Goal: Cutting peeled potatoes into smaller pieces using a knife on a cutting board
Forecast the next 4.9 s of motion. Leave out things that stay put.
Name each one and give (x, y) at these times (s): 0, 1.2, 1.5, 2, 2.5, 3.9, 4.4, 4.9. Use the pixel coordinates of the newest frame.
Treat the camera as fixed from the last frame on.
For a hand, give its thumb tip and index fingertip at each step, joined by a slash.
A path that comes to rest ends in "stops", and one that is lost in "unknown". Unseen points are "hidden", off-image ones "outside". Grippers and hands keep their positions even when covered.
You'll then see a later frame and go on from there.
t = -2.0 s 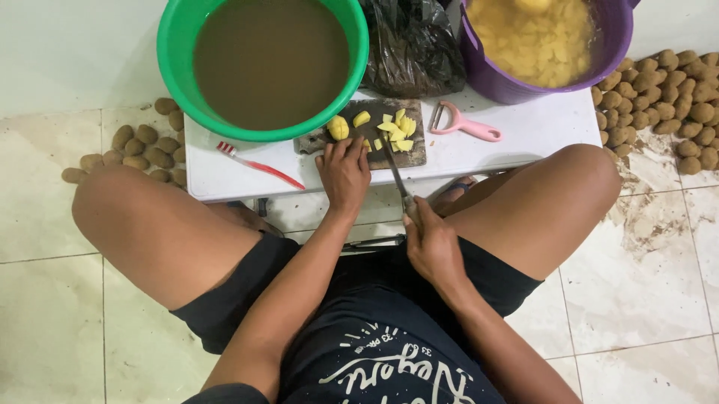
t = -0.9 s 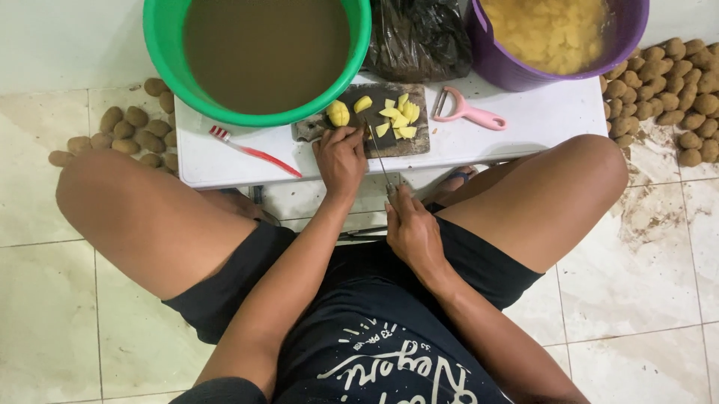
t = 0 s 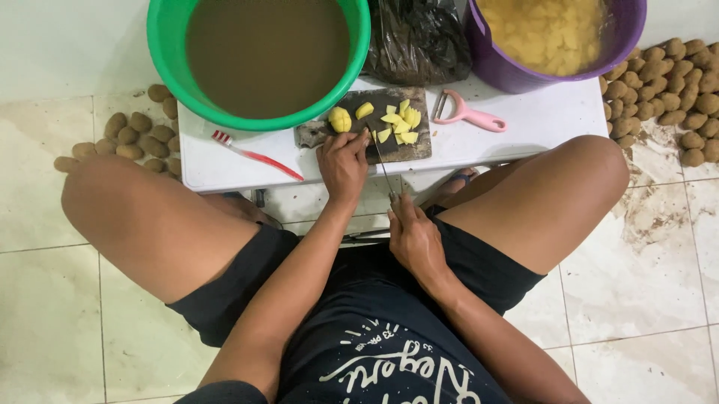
kitchen knife: (386, 178) (406, 187) (393, 184) (388, 181) (388, 182) (394, 185) (390, 179) (401, 190)
right hand: (392, 212)/(402, 191) (408, 223)/(420, 200) (396, 222)/(406, 198) (393, 222)/(403, 199) (396, 221)/(405, 199) (400, 222)/(408, 201) (397, 214)/(408, 190) (405, 223)/(417, 202)

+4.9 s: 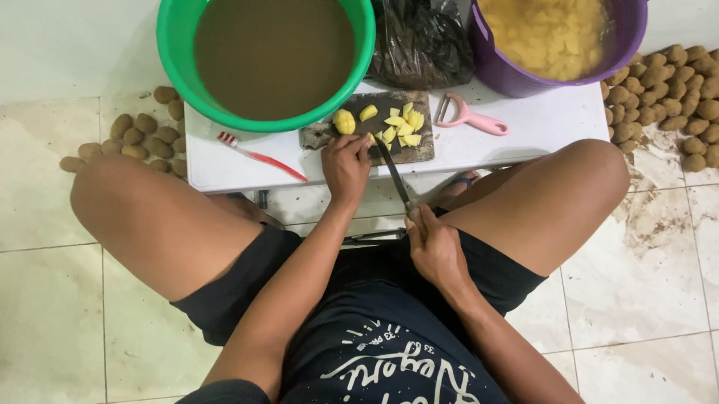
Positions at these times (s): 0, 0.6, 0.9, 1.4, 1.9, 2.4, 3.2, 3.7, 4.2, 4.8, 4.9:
kitchen knife: (402, 191) (398, 188) (401, 185) (394, 182) (389, 176) (407, 192) (395, 183) (393, 184) (394, 182) (401, 194) (405, 196)
right hand: (407, 223)/(419, 202) (404, 223)/(416, 200) (403, 220)/(417, 199) (399, 220)/(409, 200) (395, 211)/(407, 191) (413, 229)/(424, 207) (401, 222)/(413, 199) (399, 222)/(408, 200) (399, 220)/(409, 200) (409, 231)/(420, 208) (415, 235)/(425, 211)

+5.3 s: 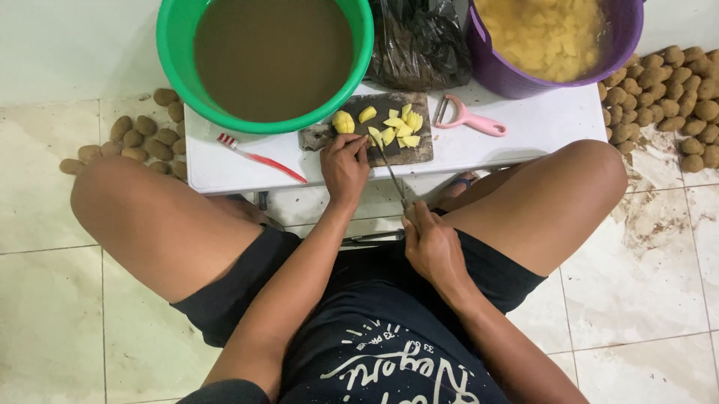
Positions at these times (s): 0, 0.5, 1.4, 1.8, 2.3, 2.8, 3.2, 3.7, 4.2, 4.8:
kitchen knife: (398, 187) (399, 188) (390, 183) (405, 198) (399, 191) (397, 188) (393, 188) (391, 184) (416, 199) (443, 173)
left hand: (366, 144)/(368, 138) (364, 144)/(369, 141) (364, 145)/(368, 139) (368, 145)/(369, 140) (367, 146)/(370, 140) (365, 146)/(369, 140) (363, 149)/(367, 141) (364, 146)/(368, 140) (374, 141)/(373, 142) (414, 131)/(392, 112)
right hand: (405, 223)/(416, 198) (404, 219)/(413, 196) (398, 223)/(410, 199) (414, 237)/(425, 216) (404, 226)/(417, 205) (403, 221)/(416, 201) (398, 225)/(407, 205) (396, 218)/(407, 198) (423, 233)/(432, 207) (462, 204)/(459, 182)

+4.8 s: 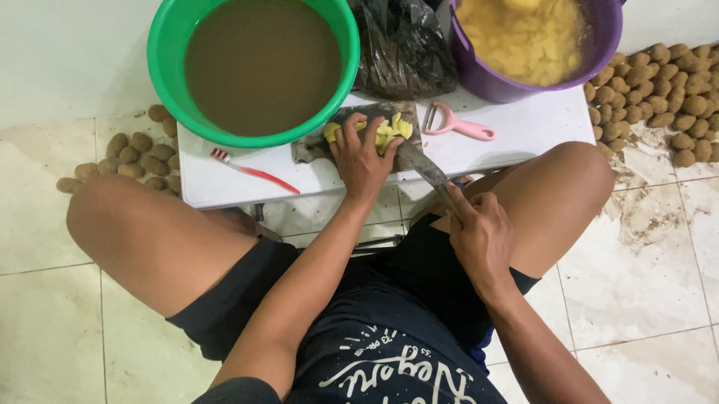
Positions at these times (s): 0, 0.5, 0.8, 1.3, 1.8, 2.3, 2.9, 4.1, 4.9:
kitchen knife: (434, 177) (432, 185) (408, 189) (411, 181) (404, 180) (397, 191) (389, 186) (382, 176) (397, 188)
small peeled potato wedge: (361, 123) (359, 124) (359, 125) (365, 132) (365, 136) (364, 140) stops
left hand: (403, 137)/(380, 120) (359, 129)/(368, 116) (350, 136)/(356, 124) (367, 141)/(363, 125) (358, 136)/(365, 130) (360, 145)/(362, 136) (360, 147)/(361, 142) stops
right hand: (454, 207)/(449, 185) (443, 220)/(448, 192) (421, 220)/(423, 196) (422, 216)/(432, 194) (414, 212)/(424, 192) (403, 223)/(414, 200) (398, 219)/(406, 196) (388, 213)/(400, 191) (402, 223)/(414, 200)

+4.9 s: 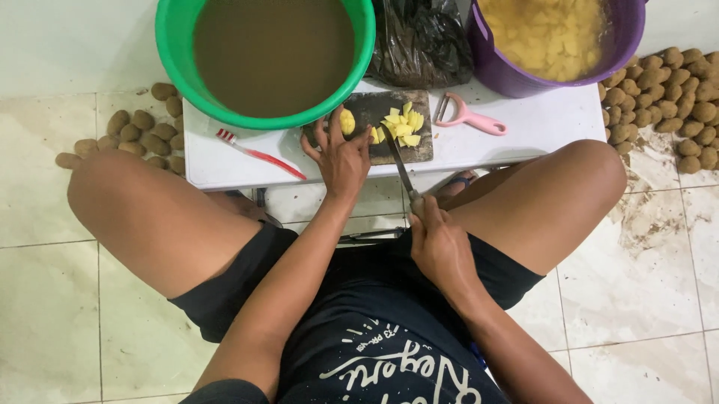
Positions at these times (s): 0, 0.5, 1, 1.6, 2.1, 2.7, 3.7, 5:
kitchen knife: (406, 181) (395, 177) (390, 181) (393, 181) (387, 172) (402, 192) (391, 174) (399, 178)
right hand: (409, 216)/(422, 194) (400, 217)/(415, 195) (392, 221)/(407, 199) (398, 218)/(408, 194) (394, 211)/(405, 187) (409, 231)/(421, 206) (397, 213)/(407, 190) (409, 215)/(418, 190)

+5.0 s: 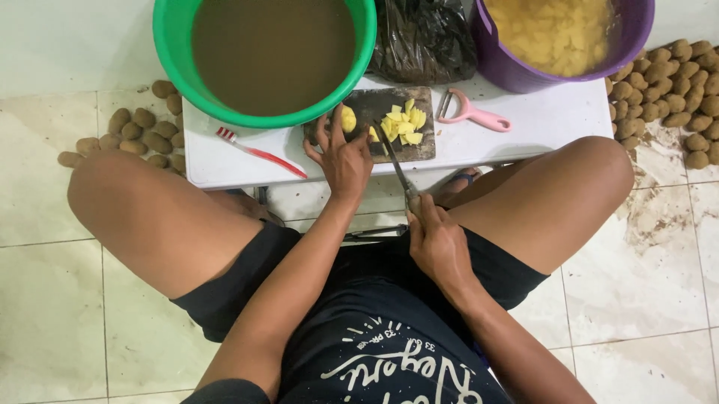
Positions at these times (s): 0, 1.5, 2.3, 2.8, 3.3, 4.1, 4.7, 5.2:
kitchen knife: (401, 177) (415, 194) (393, 180) (397, 189) (402, 186) (392, 182) (392, 185) (413, 201)
right hand: (411, 215)/(420, 190) (426, 232)/(440, 213) (402, 218)/(413, 195) (401, 228)/(416, 206) (411, 227)/(422, 202) (400, 222)/(413, 199) (399, 224)/(413, 202) (423, 238)/(433, 221)

